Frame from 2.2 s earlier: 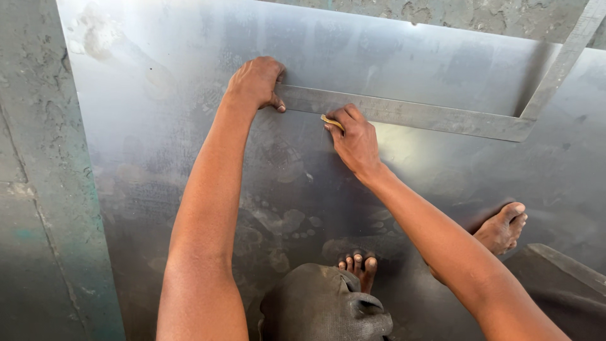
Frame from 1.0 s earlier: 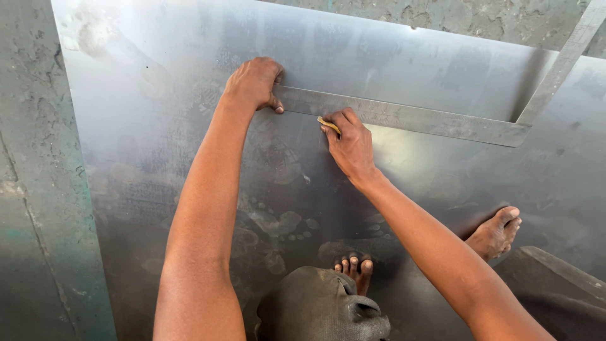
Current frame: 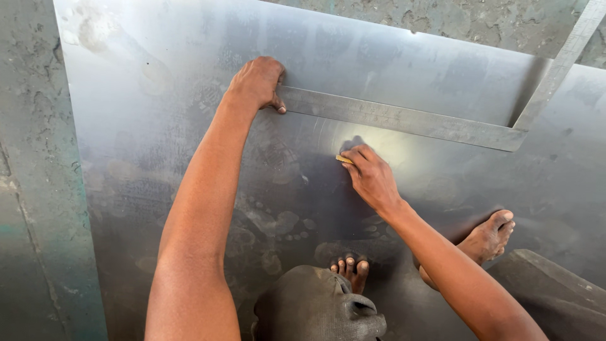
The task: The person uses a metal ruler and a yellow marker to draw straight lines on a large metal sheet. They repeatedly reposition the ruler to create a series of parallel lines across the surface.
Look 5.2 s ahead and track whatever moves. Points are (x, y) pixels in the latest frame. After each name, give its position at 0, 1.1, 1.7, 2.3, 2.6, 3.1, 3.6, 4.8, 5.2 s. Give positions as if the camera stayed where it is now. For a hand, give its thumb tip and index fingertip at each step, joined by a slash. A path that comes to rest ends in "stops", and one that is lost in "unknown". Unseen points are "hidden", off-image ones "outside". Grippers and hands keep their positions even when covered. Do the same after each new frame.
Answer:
L-shaped metal ruler: (421, 123) (420, 123) (423, 123) (416, 121) (395, 114) (352, 110) (219, 91) (232, 99) (237, 93)
small yellow marker: (345, 159) (313, 123) (312, 120) hidden hidden hidden hidden hidden (122, 95)
left hand: (282, 114)/(275, 86) (283, 114)/(279, 84) (283, 111)/(280, 80) (281, 111)/(282, 76) (284, 108)/(286, 75) (214, 87)/(215, 61) (78, 82)/(71, 52) (96, 90)/(87, 62) (94, 86)/(81, 58)
right hand: (344, 163)/(343, 154) (315, 134)/(316, 135) (311, 121)/(312, 118) (297, 155)/(298, 149) (290, 156)/(293, 152) (299, 162)/(303, 157) (271, 119)/(279, 117) (258, 127)/(261, 128) (126, 103)/(123, 94)

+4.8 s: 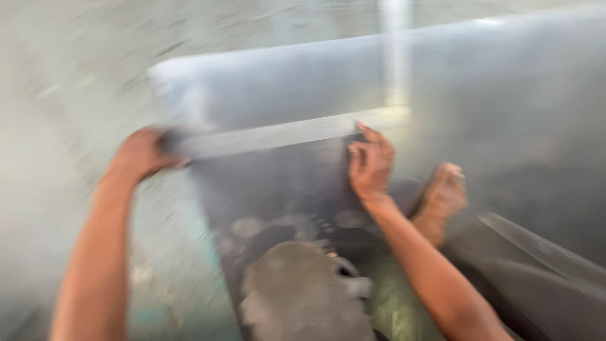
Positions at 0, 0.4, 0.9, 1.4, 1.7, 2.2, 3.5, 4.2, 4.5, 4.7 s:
small yellow marker: hidden (229, 161) (245, 156) (244, 154) (268, 204) (235, 157) (251, 181) (244, 167) (241, 161) (237, 158)
left hand: (183, 164)/(163, 141) (190, 161)/(170, 140) (194, 161)/(173, 140) (194, 164)/(175, 142) (193, 164)/(175, 134) (194, 165)/(173, 145) (194, 165)/(174, 145) (195, 164)/(177, 136) stops
right hand: (354, 148)/(355, 147) (234, 167)/(231, 160) (248, 159)/(243, 153) (254, 155)/(251, 155) (268, 208)/(267, 206) (243, 160)/(240, 159) (252, 186)/(246, 181) (264, 212)/(261, 207) (241, 164)/(236, 157) (239, 163)/(235, 157)

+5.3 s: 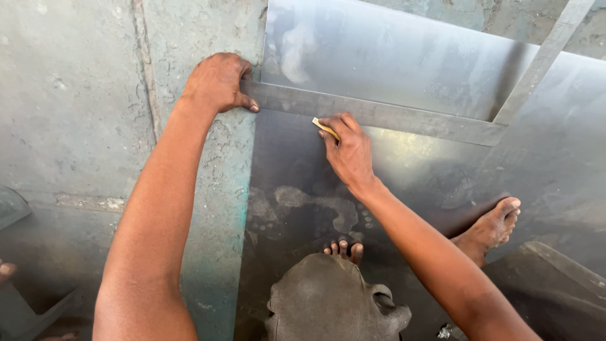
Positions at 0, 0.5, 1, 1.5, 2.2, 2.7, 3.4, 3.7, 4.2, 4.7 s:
L-shaped metal ruler: (400, 117) (400, 118) (364, 106) (559, 151) outside outside outside outside outside outside
small yellow marker: (327, 129) (315, 121) hidden hidden hidden hidden hidden hidden hidden hidden
left hand: (255, 113)/(240, 84) (254, 115)/(239, 87) (248, 104)/(234, 72) (450, 308)/(449, 283) outside outside outside outside outside outside
right hand: (322, 134)/(321, 124) (322, 136)/(314, 136) (481, 189)/(472, 173) outside outside outside outside outside outside outside

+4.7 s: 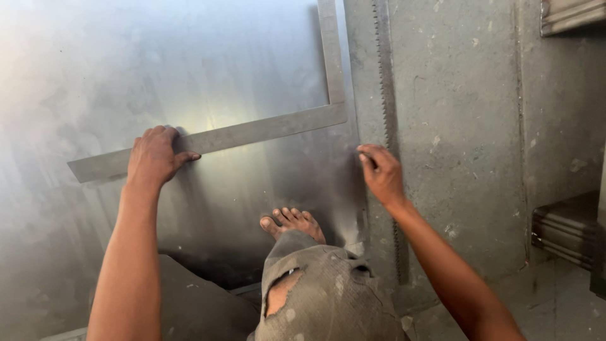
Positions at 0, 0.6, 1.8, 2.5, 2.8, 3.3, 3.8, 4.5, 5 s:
L-shaped metal ruler: (241, 134) (238, 136) (234, 142) (236, 142) (235, 142) (245, 139) (241, 139) (237, 136) (224, 148)
small yellow marker: hidden (345, 161) (361, 129) (338, 136) (336, 135) (337, 135) (337, 135) hidden hidden
left hand: (198, 156)/(175, 137) (193, 159)/(175, 134) (193, 167)/(175, 137) (193, 166)/(175, 141) (193, 166)/(174, 139) (194, 165)/(177, 139) (195, 162)/(174, 135) (143, 173)/(119, 145) (76, 192)/(53, 175)
right hand: (363, 156)/(361, 148) (342, 165)/(342, 155) (351, 130)/(354, 121) (334, 139)/(334, 133) (332, 139)/(332, 133) (345, 185)/(345, 183) (330, 138)/(332, 131) (321, 146)/(323, 141) (294, 155)/(294, 154)

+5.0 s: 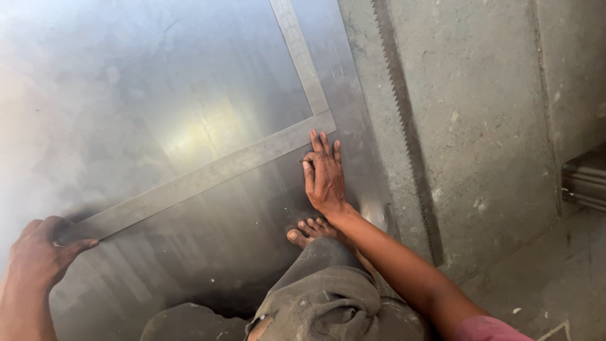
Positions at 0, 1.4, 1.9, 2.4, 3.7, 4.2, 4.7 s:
L-shaped metal ruler: (232, 166) (239, 154) (234, 158) (236, 156) (239, 155) stops
small yellow marker: hidden (172, 204) (176, 203) (172, 202) (187, 207) (188, 204) (170, 203)
left hand: (95, 241)/(66, 229) (105, 234)/(79, 213) (106, 235)/(79, 217) (106, 235)/(79, 216) (107, 230)/(80, 213) (107, 231)/(80, 210) (106, 233)/(80, 215)
right hand: (307, 162)/(307, 161) (176, 207)/(170, 202) (177, 207)/(173, 202) (177, 207)/(173, 202) (190, 211)/(185, 205) (192, 205)/(192, 206) (174, 205)/(172, 201)

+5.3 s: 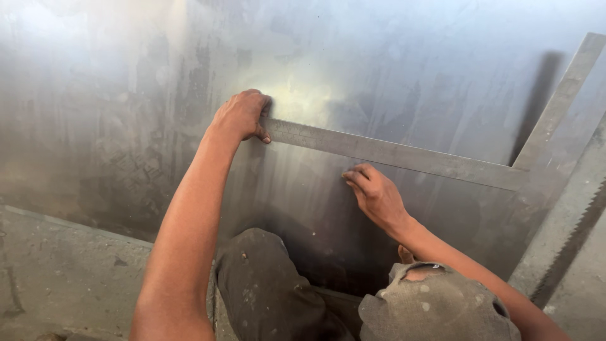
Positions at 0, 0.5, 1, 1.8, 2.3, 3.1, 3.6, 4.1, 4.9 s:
L-shaped metal ruler: (417, 159) (416, 158) (417, 158) (421, 162) (353, 145) (222, 82) (211, 69) (252, 85) (237, 120)
small yellow marker: (346, 177) (327, 156) (327, 154) (329, 159) hidden hidden hidden hidden hidden
left hand: (265, 145)/(261, 118) (267, 143)/(261, 116) (268, 143)/(261, 116) (270, 145)/(263, 119) (254, 138)/(249, 111) (157, 46)/(146, 46) (164, 43)/(153, 43) (129, 3)/(120, 6) (105, 100)/(98, 69)
right hand: (347, 181)/(346, 174) (327, 160)/(330, 156) (332, 158)/(333, 157) (327, 181)/(323, 180) outside outside/(304, 1) outside/(317, 7) outside (300, 154)/(307, 154)

